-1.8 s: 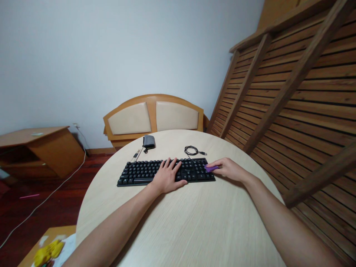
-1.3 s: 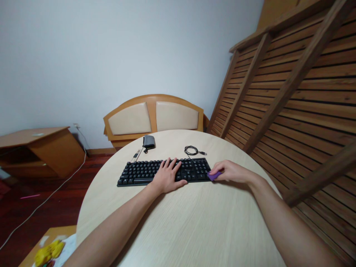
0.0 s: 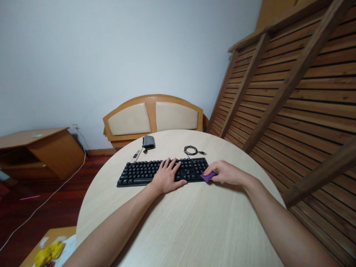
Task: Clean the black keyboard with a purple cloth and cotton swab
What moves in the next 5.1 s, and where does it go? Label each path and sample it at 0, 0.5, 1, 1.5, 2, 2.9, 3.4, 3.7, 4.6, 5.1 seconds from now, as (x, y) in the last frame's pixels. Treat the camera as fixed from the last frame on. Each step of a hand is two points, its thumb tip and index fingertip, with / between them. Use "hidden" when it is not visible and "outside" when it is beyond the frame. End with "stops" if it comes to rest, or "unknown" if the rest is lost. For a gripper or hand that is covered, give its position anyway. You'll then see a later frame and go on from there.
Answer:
purple cloth: (209, 176) (216, 170) (203, 172) (214, 168) (200, 169) (197, 166) (209, 161) (198, 161) (210, 164) (214, 173)
right hand: (211, 179)/(204, 178) (217, 175)/(210, 175) (207, 173)/(198, 174) (215, 171)/(209, 170) (204, 169)/(196, 169) (202, 166)/(194, 166) (212, 162)/(205, 163) (202, 162)/(194, 160) (212, 167)/(205, 166) (217, 176)/(210, 177)

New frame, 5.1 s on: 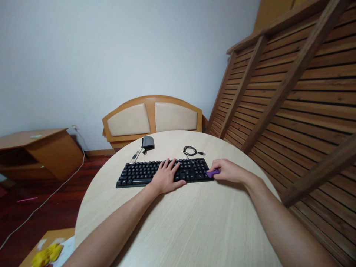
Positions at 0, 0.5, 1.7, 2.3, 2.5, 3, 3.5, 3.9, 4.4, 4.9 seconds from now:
black keyboard: hidden (166, 173) hidden (172, 176) (171, 176) (171, 176) (171, 176) (171, 176) (179, 175) (183, 175)
purple cloth: (212, 173) (204, 160) (199, 178) (201, 186) (197, 168) (193, 166) (194, 178) (195, 184) (204, 180) (202, 160)
right hand: (216, 176)/(209, 177) (205, 162)/(198, 160) (202, 182)/(196, 181) (203, 190)/(201, 188) (197, 173)/(193, 171) (193, 168)/(188, 165) (196, 181)/(190, 180) (196, 188)/(192, 187) (208, 184)/(203, 183) (204, 163)/(197, 159)

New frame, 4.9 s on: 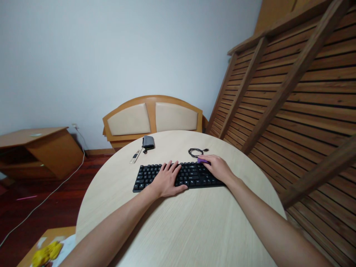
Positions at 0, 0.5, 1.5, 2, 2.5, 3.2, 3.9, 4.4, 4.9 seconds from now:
purple cloth: (202, 160) (201, 167) (189, 169) (188, 170) (189, 176) (194, 167) (235, 155) stops
left hand: (187, 188)/(182, 166) (188, 188)/(182, 166) (183, 169)/(183, 171) (183, 171)/(185, 162) (185, 174)/(187, 174) (183, 172)/(183, 162) (187, 181)/(184, 168) (183, 191)/(180, 167) (174, 173)/(173, 163)
right hand: (204, 163)/(197, 159) (203, 169)/(196, 167) (191, 170)/(192, 160) (192, 169)/(191, 169) (190, 171)/(188, 169) (196, 163)/(196, 158) (236, 156)/(237, 151) unknown

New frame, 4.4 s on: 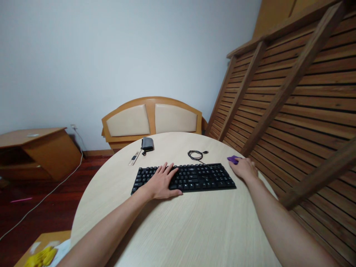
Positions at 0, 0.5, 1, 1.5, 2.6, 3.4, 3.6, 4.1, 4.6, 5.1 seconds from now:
black keyboard: (182, 179) (182, 179) (182, 179) (182, 179) (191, 179) stops
long white cotton swab: (136, 159) (136, 159) (136, 159) (136, 157) (167, 160) (179, 168) (179, 172) (172, 168) (166, 169) (159, 170)
left hand: (182, 194)/(179, 169) (174, 176)/(173, 166) (135, 159)/(135, 161) (134, 161)/(132, 161) (157, 162)/(153, 168) (168, 172)/(168, 173) (170, 174)/(174, 173) (160, 168)/(165, 169) (158, 169)/(162, 170) (151, 171)/(155, 172)

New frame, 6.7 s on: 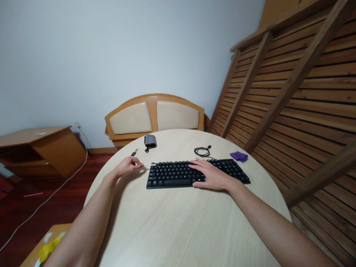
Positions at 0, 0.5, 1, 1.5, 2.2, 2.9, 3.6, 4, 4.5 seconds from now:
black keyboard: (197, 174) (197, 173) (196, 174) (197, 173) (192, 175) (189, 175) stops
long white cotton swab: (146, 168) (148, 167) (152, 166) (159, 164) (171, 165) (183, 166) (192, 166) stops
left hand: (144, 166)/(141, 169) (145, 166)/(144, 168) (148, 166)/(145, 167) (152, 166)/(154, 166) (159, 166)/(164, 167) (168, 169)/(177, 168) (175, 173)/(187, 168) (172, 173)/(186, 169) (172, 171)/(183, 169)
right hand: (194, 186)/(188, 166) (198, 180)/(193, 162) (211, 165)/(208, 159) (210, 165)/(207, 159) (206, 166)/(204, 160) stops

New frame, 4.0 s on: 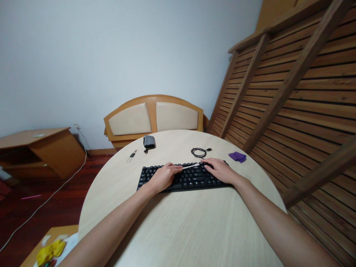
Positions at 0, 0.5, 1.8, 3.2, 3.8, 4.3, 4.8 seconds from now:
black keyboard: (187, 177) (187, 176) (187, 177) (188, 177) (194, 174) stops
long white cotton swab: (190, 166) (189, 167) (192, 168) (181, 169) (172, 167) (159, 167) (151, 168)
left hand: (171, 174)/(184, 170) (171, 172)/(182, 170) (175, 172)/(186, 171) (164, 172)/(173, 170) (160, 169)/(163, 169) (152, 166)/(148, 169) (145, 165)/(139, 168)

